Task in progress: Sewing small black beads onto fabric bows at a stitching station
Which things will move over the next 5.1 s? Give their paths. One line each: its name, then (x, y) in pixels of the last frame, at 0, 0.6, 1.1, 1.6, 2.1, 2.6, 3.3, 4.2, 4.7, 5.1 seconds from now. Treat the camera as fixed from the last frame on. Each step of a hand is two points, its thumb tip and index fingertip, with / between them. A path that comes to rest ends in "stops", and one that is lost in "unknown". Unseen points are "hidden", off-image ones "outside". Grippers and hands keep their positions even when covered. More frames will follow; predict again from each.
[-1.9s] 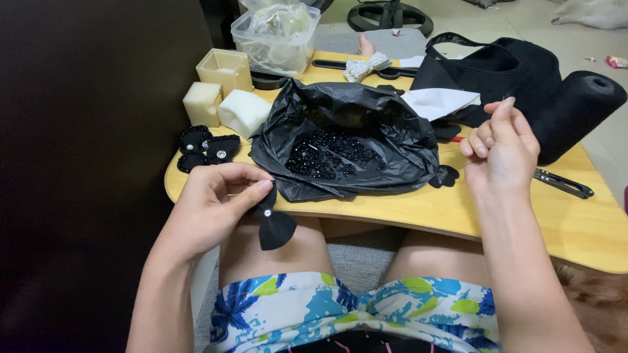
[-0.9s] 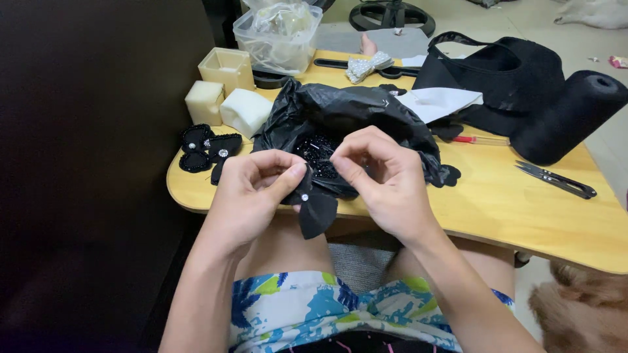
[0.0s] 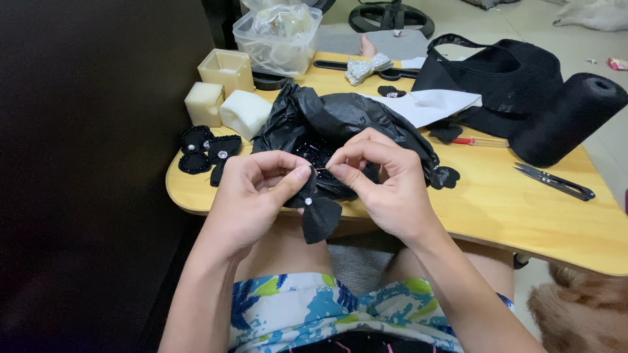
black fabric bow with rhinestone: (308, 202) (309, 202) (310, 203) (311, 205) (317, 203) (320, 204) (250, 195) (227, 170) (220, 167) (220, 167)
threaded sewing needle: (320, 168) (320, 168) (322, 169) (321, 170) (318, 166) (311, 170) (524, 98) (339, 162) (361, 121) (346, 161)
black plastic bag of beads: (341, 135) (341, 135) (341, 135) (341, 135) (341, 135) (341, 135) (341, 135) (341, 135) (314, 132) (329, 139)
left hand: (305, 175)/(314, 172) (306, 176)/(315, 171) (307, 177)/(315, 170) (310, 176)/(320, 169) (312, 173)/(321, 172) (310, 180)/(316, 179) (235, 169)/(235, 170) (208, 140)/(220, 128) (345, 156)/(355, 148) (315, 174)/(322, 171)
right hand: (333, 171)/(332, 169) (331, 173)/(332, 171) (330, 173)/(330, 173) (326, 174)/(326, 174) (327, 174)/(323, 169) (317, 179)/(315, 173) (522, 106)/(519, 104) (351, 154)/(343, 157) (371, 116)/(364, 112) (359, 169)/(352, 161)

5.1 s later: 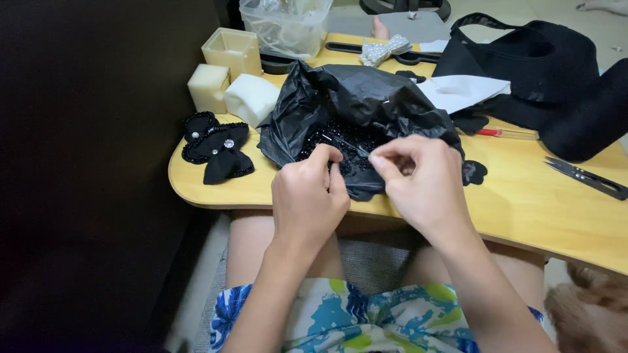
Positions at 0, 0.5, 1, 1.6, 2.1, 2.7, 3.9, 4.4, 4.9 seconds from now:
threaded sewing needle: (365, 154) (362, 169) (364, 168) (371, 166) (369, 174) (369, 176) (373, 176) stops
left hand: (332, 167)/(339, 164) (330, 174)/(348, 182) (330, 174)/(339, 184) stops
right hand: (379, 163)/(372, 154) (377, 180)/(370, 172) (379, 179)/(367, 166) (378, 172)/(367, 153) (385, 185)/(377, 178) (385, 188)/(375, 181) (391, 182)/(379, 183) stops

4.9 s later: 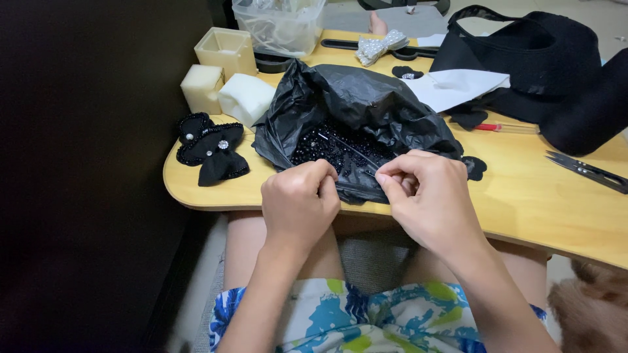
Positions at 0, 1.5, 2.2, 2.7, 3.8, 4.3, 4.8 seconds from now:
threaded sewing needle: (372, 174) (367, 170) (364, 163) (365, 167) (353, 149) (350, 136) (436, 104)
left hand: (321, 173)/(331, 185) (318, 173)/(331, 185) (321, 175)/(333, 187) (319, 173)/(331, 185) (318, 162)/(328, 159) (345, 138)/(346, 135) (330, 165)/(324, 170)
right hand: (389, 181)/(377, 181) (385, 177)/(373, 178) (377, 170)/(369, 170) (385, 176)/(373, 173) (365, 158)/(364, 151) (351, 139)/(356, 136) (418, 109)/(416, 98)

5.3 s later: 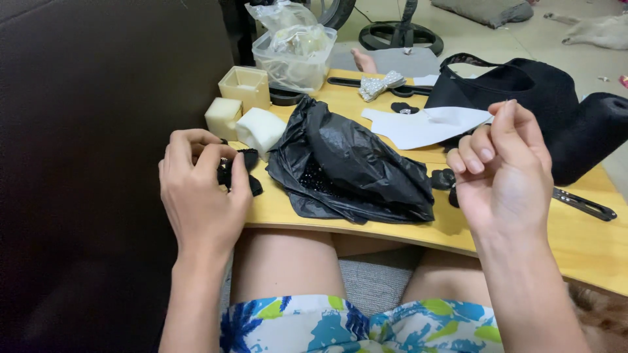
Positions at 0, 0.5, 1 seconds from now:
black fabric bow with rhinestone: (245, 172) (325, 177) (346, 208)
left hand: (233, 163)/(231, 163) (309, 153)/(314, 153) (334, 177)/(337, 182)
right hand: (513, 105)/(499, 109) (437, 113)/(433, 93) (345, 172)/(336, 179)

